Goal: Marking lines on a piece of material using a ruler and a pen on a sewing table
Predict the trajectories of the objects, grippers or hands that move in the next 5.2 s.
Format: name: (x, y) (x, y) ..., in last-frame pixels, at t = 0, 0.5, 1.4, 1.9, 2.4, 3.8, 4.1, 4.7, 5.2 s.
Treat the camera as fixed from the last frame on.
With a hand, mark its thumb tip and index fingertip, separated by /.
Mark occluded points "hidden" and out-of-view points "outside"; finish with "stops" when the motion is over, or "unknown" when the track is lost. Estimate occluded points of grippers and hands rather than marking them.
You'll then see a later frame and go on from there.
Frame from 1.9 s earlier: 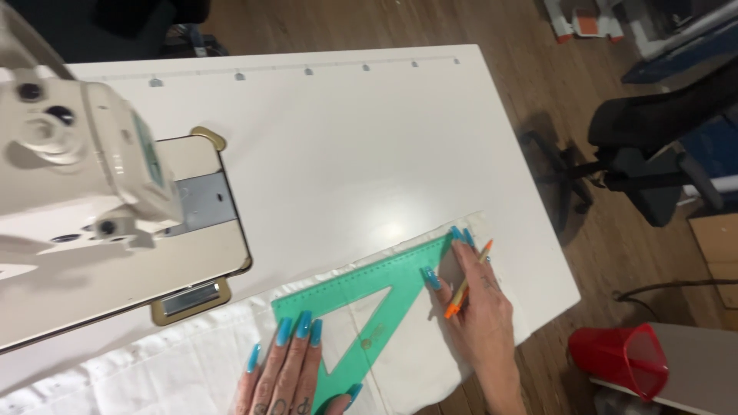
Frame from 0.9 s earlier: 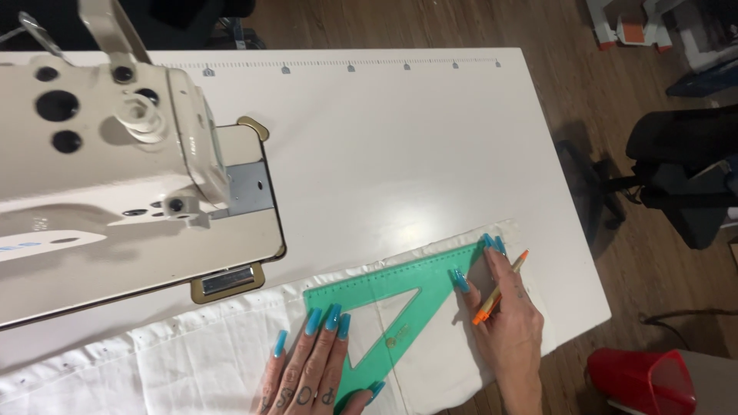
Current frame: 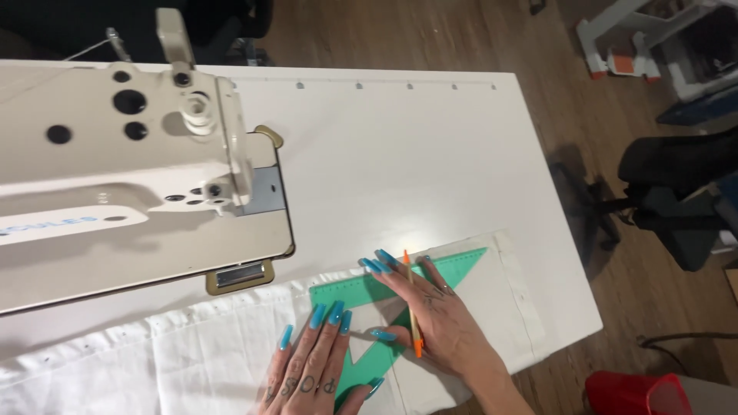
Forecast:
orange and tan pen: (413, 304) (409, 298) (495, 289) (494, 288) (491, 290) (375, 259) stops
right hand: (380, 327)/(379, 271) (378, 324)/(382, 267) (464, 293)/(495, 252) (463, 292)/(491, 251) (458, 295)/(485, 253) (351, 250)/(359, 270) stops

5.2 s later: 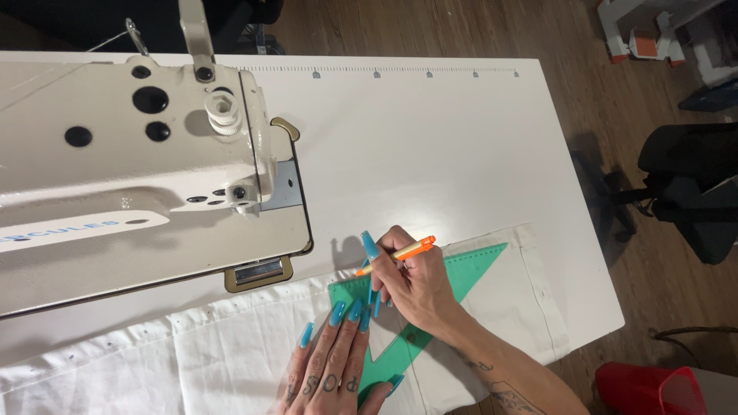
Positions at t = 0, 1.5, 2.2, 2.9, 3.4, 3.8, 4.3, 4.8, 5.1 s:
orange and tan pen: (395, 256) (455, 237) (508, 269) (430, 261) (425, 262) (425, 261) (495, 247) (448, 261) (445, 261)
right hand: (374, 250)/(382, 269) (435, 230)/(430, 244) (495, 261)/(491, 252) (412, 255)/(410, 269) (410, 257)/(408, 271) (409, 256)/(407, 268) (484, 236)/(476, 250) (432, 254)/(428, 267) (430, 255)/(427, 267)

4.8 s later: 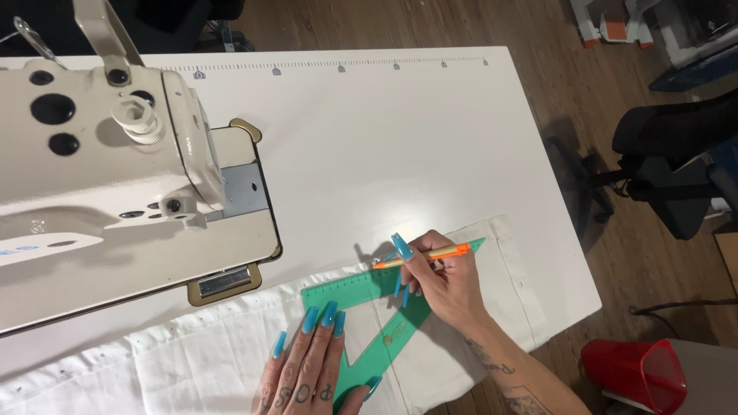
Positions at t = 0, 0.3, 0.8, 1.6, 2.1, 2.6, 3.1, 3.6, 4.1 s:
orange and tan pen: (421, 257) (419, 257) (418, 257) (451, 249) (438, 252) (439, 251) (558, 270) (505, 275) (506, 277)
right hand: (404, 251)/(402, 264) (402, 252)/(401, 264) (402, 253)/(400, 266) (438, 241)/(433, 253) (422, 242)/(421, 260) (423, 244)/(418, 258) (550, 265)/(535, 246) (492, 277)/(488, 247) (488, 282)/(489, 249)

